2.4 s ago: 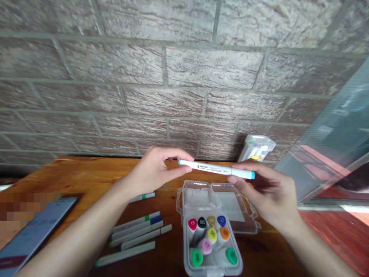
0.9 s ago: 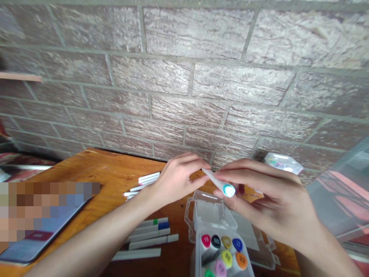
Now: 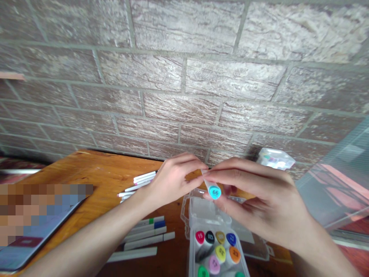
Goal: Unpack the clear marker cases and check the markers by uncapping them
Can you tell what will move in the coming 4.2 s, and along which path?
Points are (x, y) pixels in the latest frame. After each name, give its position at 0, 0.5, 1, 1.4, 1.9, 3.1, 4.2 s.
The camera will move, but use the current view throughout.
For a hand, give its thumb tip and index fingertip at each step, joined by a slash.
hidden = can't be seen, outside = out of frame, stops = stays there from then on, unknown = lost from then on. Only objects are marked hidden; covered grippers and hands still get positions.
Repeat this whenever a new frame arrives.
white marker with turquoise ends: (210, 185) (210, 185) (221, 165) (224, 161) (226, 160) (226, 158) (229, 162)
left hand: (210, 177)/(207, 175) (209, 177)/(207, 176) (207, 176)/(206, 175) (208, 175)/(206, 173) (210, 177)/(207, 174) (207, 174)/(208, 171) (200, 166)/(204, 166)
right hand: (214, 189)/(205, 183) (214, 191)/(205, 184) (226, 171)/(223, 163) (234, 155)/(230, 152) (239, 150)/(237, 147) (237, 151)/(239, 141) (247, 166)/(244, 158)

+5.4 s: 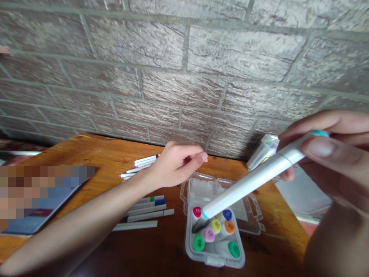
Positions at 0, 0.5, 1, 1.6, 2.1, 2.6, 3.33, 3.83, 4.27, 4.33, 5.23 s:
white marker with turquoise ends: (259, 178) (240, 196) (220, 207) (204, 220) (200, 227) (198, 224) stops
left hand: (206, 155)/(204, 166) (206, 161)/(201, 171) (208, 163)/(200, 174) (207, 162)/(199, 173) (207, 162)/(199, 174) (207, 162)/(198, 174) (203, 159)/(195, 169) (185, 160)/(184, 166) (192, 180)/(194, 167) (191, 180)/(193, 165) outside/(198, 163)
right hand: (298, 140)/(284, 135) (263, 178)/(252, 165) (241, 209)/(232, 188) (213, 222)/(217, 234) (207, 230)/(206, 236) (207, 229)/(207, 242) (221, 179)/(221, 180) (230, 165)/(218, 174) unknown

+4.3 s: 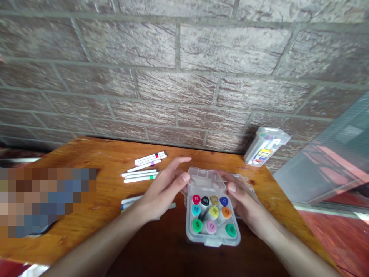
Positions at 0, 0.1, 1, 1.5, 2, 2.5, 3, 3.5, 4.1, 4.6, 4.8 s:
white marker with turquoise ends: (196, 211) (196, 211) (196, 209) (197, 184) hidden hidden hidden hidden hidden hidden hidden
clear marker case with hinged lid and yellow label: (212, 213) (211, 213) (210, 211) (207, 202) (207, 202) (206, 203) (205, 203) (205, 203) (206, 202) (205, 205) (205, 206)
left hand: (190, 172)/(192, 161) (189, 172)/(191, 159) (200, 264)/(195, 156) (205, 216)/(199, 154) (206, 193)/(199, 156) (205, 192)/(202, 160) (204, 190)/(203, 166) (203, 191)/(202, 167) (203, 194)/(203, 169) (204, 190)/(204, 168) (205, 191)/(204, 169)

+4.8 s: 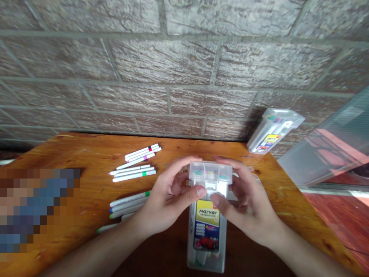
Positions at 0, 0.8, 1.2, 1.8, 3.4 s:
clear marker case with hinged lid and yellow label: (208, 215) (213, 216) (212, 216) (213, 216) (218, 208)
left hand: (206, 190)/(204, 163) (210, 201)/(210, 167) (209, 198)/(208, 166) (208, 198)/(207, 166) (206, 217)/(210, 179)
right hand: (214, 195)/(217, 163) (220, 204)/(231, 175) (219, 199)/(220, 182) (227, 201)/(226, 188) (237, 228)/(228, 229)

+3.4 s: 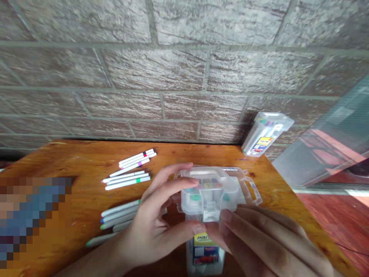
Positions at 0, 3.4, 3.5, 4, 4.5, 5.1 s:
clear marker case with hinged lid and yellow label: (208, 215) (203, 204) stops
left hand: (197, 226)/(198, 186) (198, 222)/(194, 195) (199, 222)/(194, 195) (198, 220)/(194, 193) (194, 212)/(192, 181) (195, 211)/(193, 179)

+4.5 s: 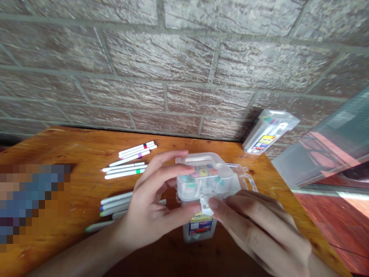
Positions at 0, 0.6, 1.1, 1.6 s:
left hand: (196, 204)/(196, 174) (197, 203)/(197, 172) (199, 215)/(197, 183) (203, 223)/(197, 185)
right hand: (223, 216)/(211, 205) (224, 211)/(209, 200) (225, 231)/(210, 218) (238, 232)/(218, 221)

